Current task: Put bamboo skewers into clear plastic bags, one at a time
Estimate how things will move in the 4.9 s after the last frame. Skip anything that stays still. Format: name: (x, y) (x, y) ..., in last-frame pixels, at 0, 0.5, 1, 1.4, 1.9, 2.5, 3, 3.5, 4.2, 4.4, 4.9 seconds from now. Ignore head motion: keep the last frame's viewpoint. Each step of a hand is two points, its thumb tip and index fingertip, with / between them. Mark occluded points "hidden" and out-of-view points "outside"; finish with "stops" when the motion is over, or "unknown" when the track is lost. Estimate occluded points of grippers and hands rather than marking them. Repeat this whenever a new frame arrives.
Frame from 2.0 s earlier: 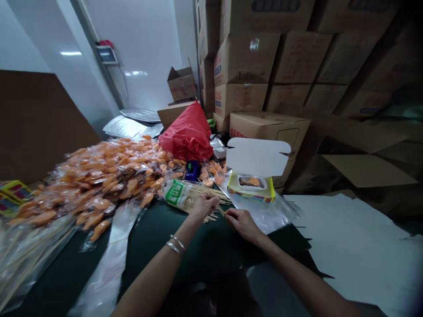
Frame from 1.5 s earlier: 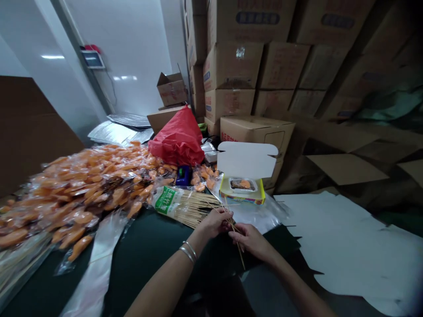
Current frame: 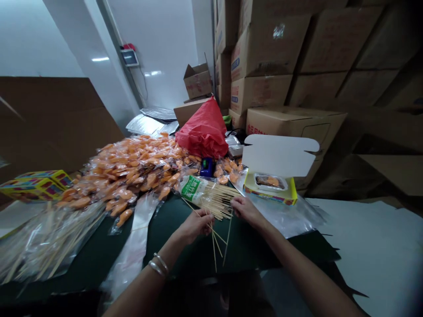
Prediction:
small bunch of bamboo skewers: (204, 224) (179, 220) (186, 230) (177, 228) (167, 229) (147, 228) (150, 232) (151, 230) (149, 229) (145, 239) outside
single bamboo skewer: (228, 236) (247, 199) hidden hidden hidden hidden hidden hidden hidden hidden hidden
left hand: (217, 215)/(213, 220) (188, 232)/(188, 233) (195, 236)/(194, 235) (131, 256)/(136, 256) (120, 253)/(123, 257) (120, 269)/(124, 271) (113, 253)/(115, 250) outside outside outside outside
right hand: (230, 200)/(233, 209) (234, 184)/(236, 187) (181, 222)/(177, 224) (173, 223)/(174, 230) (162, 223)/(163, 232) (134, 243)/(138, 236) (142, 237)/(142, 238) (139, 239)/(146, 237) (143, 230)/(142, 232) (135, 244)/(140, 248) outside

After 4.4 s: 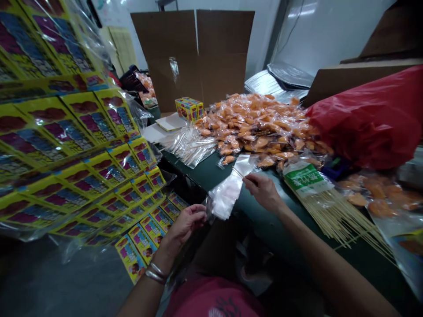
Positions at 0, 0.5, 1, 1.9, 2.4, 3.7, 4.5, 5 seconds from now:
small bunch of bamboo skewers: (251, 183) (218, 231) (221, 232) (261, 229) (266, 217) (246, 219) (243, 216) (243, 213)
left hand: (207, 214)/(206, 210) (204, 212)/(204, 208) (203, 213)/(205, 208) (221, 191)/(220, 192) (223, 178)/(223, 180) (229, 200)/(224, 196) (237, 188)/(227, 191) (232, 188)/(229, 189)
right hand: (244, 181)/(243, 186) (209, 221)/(208, 230) (212, 222)/(213, 232) (255, 205)/(250, 212) (259, 200)/(254, 207) (234, 205)/(232, 213) (234, 201)/(232, 209) (236, 196)/(234, 204)

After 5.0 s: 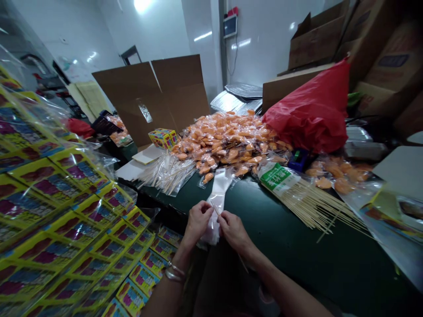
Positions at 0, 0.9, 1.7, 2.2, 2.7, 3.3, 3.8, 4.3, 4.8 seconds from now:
small bunch of bamboo skewers: (229, 232) (241, 225) (248, 227) (241, 252) (236, 251) (230, 250) (218, 188) (268, 204) (273, 196)
narrow clear plastic bag: hidden (216, 218) (214, 216) (231, 232) (225, 230) (226, 246) (212, 194) (262, 208) (269, 199)
narrow clear plastic bag: hidden hidden hidden hidden hidden hidden hidden (294, 228) (274, 197)
left hand: (212, 209)/(211, 211) (218, 209)/(214, 211) (223, 216)/(211, 206) (232, 233)/(229, 237) (233, 255)/(226, 260) (227, 257)/(224, 260) (209, 198)/(213, 195) (252, 197)/(245, 197) (250, 184)/(241, 192)
right hand: (218, 217)/(219, 225) (233, 222)/(227, 224) (229, 219)/(223, 218) (231, 233)/(234, 226) unknown

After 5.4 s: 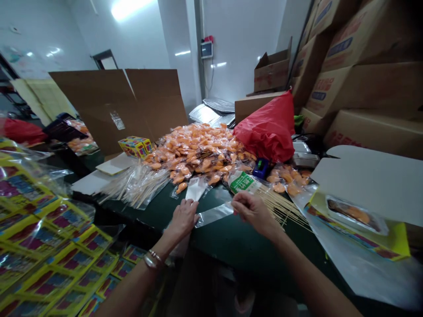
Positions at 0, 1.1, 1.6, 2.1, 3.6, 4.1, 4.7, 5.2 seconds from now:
small bunch of bamboo skewers: (241, 210) (238, 250) (236, 248) (231, 247) hidden hidden hidden hidden
narrow clear plastic bag: (241, 211) (238, 250) (236, 248) (231, 247) hidden hidden hidden hidden
small bunch of bamboo skewers: hidden hidden hidden hidden hidden hidden (283, 202) (329, 253)
left hand: (195, 214)/(198, 207) (218, 203)/(220, 205) (217, 208)/(221, 215) (186, 261)/(190, 253) unknown
right hand: (232, 202)/(235, 207) (226, 209)/(222, 213) (228, 219)/(220, 226) (234, 211)/(231, 218) (287, 225)/(279, 222) (273, 214)/(272, 216) (298, 221)/(299, 224) (326, 251)/(323, 250)

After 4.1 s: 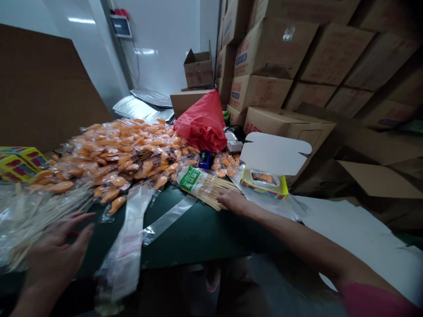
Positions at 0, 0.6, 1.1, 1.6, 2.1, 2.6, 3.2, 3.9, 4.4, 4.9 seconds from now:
narrow clear plastic bag: (169, 218) (169, 218) (169, 218) (169, 218) (169, 218) (169, 218) (172, 220) (182, 224) stops
small bunch of bamboo skewers: hidden (226, 188) (258, 216) (220, 213) (207, 213) (198, 224) (206, 219) (204, 238) (195, 256) (187, 256)
right hand: (221, 201)/(221, 203) (238, 200)/(239, 202) (257, 216)/(255, 215) (228, 209)/(226, 211) (205, 213)/(206, 218) (202, 228)/(199, 234) (204, 220)/(206, 230) (203, 241)/(203, 246) (193, 255)/(182, 255) (188, 259)/(177, 262)

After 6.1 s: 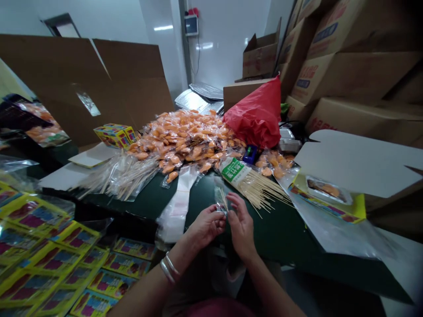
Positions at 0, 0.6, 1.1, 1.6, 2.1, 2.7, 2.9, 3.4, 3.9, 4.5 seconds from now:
narrow clear plastic bag: (221, 203) (208, 203) (223, 176) (217, 189) (245, 184) (242, 230) (242, 242) (253, 253) (239, 245) (222, 247)
small bunch of bamboo skewers: (225, 211) (208, 201) (227, 175) (220, 185) (245, 184) (242, 230) (242, 242) (254, 253) (238, 244) (220, 246)
narrow clear plastic bag: hidden hidden hidden (211, 200) (213, 204) (208, 211) stops
left hand: (226, 215)/(225, 208) (200, 211)/(205, 206) (201, 213)/(206, 206) (208, 204)/(209, 196) (197, 199)/(201, 188) (220, 192)/(219, 195) (224, 191)/(226, 195) (226, 199)/(227, 206) (192, 265)/(198, 256) (220, 213)/(220, 217)
right hand: (230, 207)/(228, 196) (208, 202)/(204, 204) (226, 177)/(226, 177) (221, 187)/(219, 187) (247, 173)/(248, 175) (224, 199)/(223, 200) (226, 197)/(226, 205) (232, 207)/(230, 219) (234, 202)/(233, 209) (230, 228)/(219, 225)

